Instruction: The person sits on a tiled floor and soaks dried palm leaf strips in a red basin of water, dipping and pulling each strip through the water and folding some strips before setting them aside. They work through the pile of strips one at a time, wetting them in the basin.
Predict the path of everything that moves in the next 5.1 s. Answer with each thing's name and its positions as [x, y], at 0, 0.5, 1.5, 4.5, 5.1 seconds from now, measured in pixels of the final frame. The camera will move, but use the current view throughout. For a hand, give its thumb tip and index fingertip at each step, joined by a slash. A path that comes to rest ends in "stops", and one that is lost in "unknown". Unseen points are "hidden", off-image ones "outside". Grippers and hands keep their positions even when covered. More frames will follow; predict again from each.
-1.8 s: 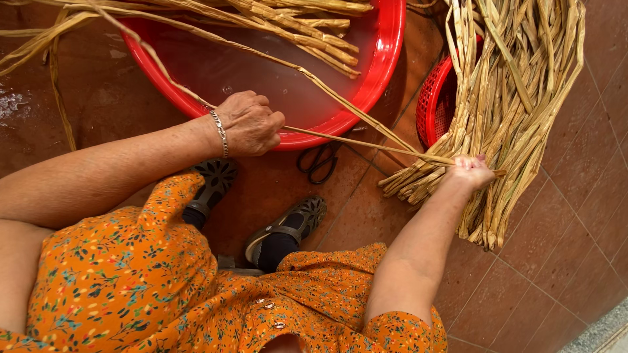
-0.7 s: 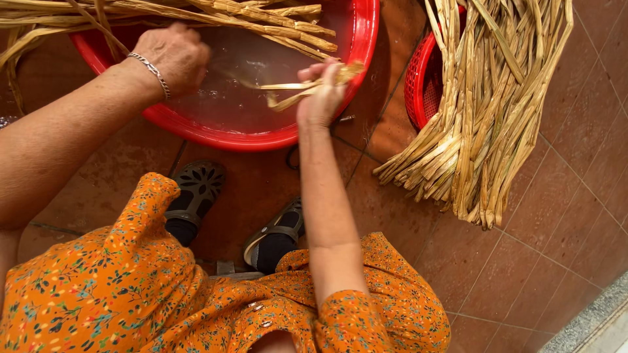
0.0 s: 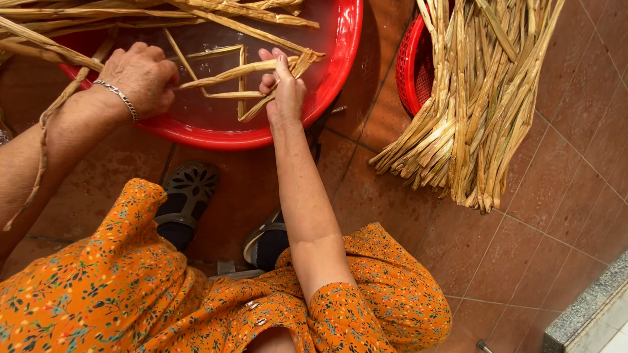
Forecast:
bunch of dried palm leaf strips: [245, 83] [257, 83] [309, 99] [255, 108] [257, 105]
left hand: [171, 92]/[176, 75] [255, 68]/[251, 74] [238, 120]/[227, 120] [249, 77]/[250, 74] [268, 82]/[273, 85]
right hand: [281, 52]/[272, 46] [263, 58]/[246, 45] [415, 82]/[410, 74] [275, 65]/[277, 70] [296, 64]/[282, 62]

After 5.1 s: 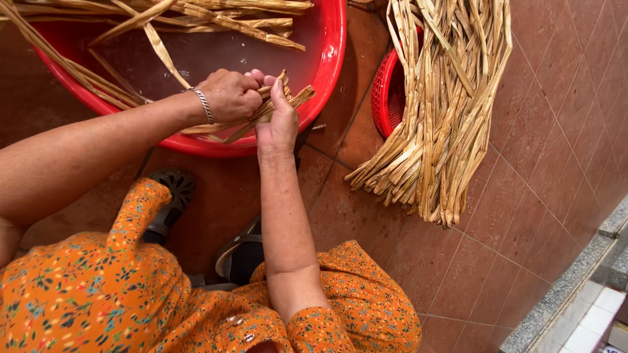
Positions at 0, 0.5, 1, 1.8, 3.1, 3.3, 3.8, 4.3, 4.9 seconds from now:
bunch of dried palm leaf strips: [240, 116] [281, 117] [276, 115] [250, 107] [234, 104] [243, 103] [267, 113] [281, 109] [283, 105]
left hand: [254, 94]/[257, 97] [264, 118]/[251, 118] [219, 119]/[208, 119] [201, 73]/[220, 56] [228, 90]/[231, 103] [230, 107]/[223, 113] [217, 114]/[213, 120] [191, 121]/[179, 120] [139, 109]/[127, 104]
right hand: [281, 80]/[267, 77] [353, 94]/[346, 95] [413, 126]/[412, 118] [302, 74]/[292, 71] [268, 71]/[251, 72] [286, 76]/[276, 77] [352, 88]/[345, 87] [392, 97]/[389, 92] [428, 108]/[424, 103]

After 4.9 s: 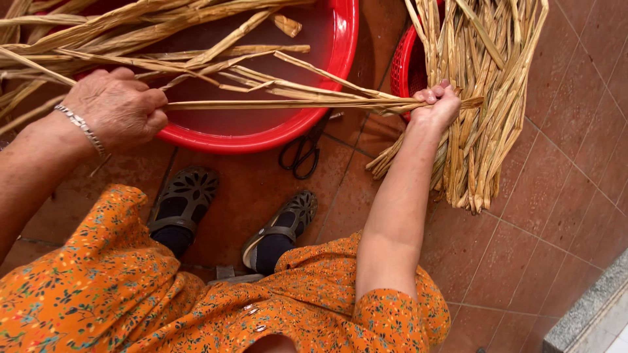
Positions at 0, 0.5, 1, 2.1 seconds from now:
bunch of dried palm leaf strips: [299, 98] [253, 91] [246, 91] [260, 98]
left hand: [162, 113]/[152, 109] [201, 102]/[211, 86] [206, 91]/[212, 80] [238, 98]/[238, 110]
right hand: [453, 88]/[448, 83] [287, 54]/[286, 51] [278, 38]/[282, 49] [306, 68]/[296, 69]

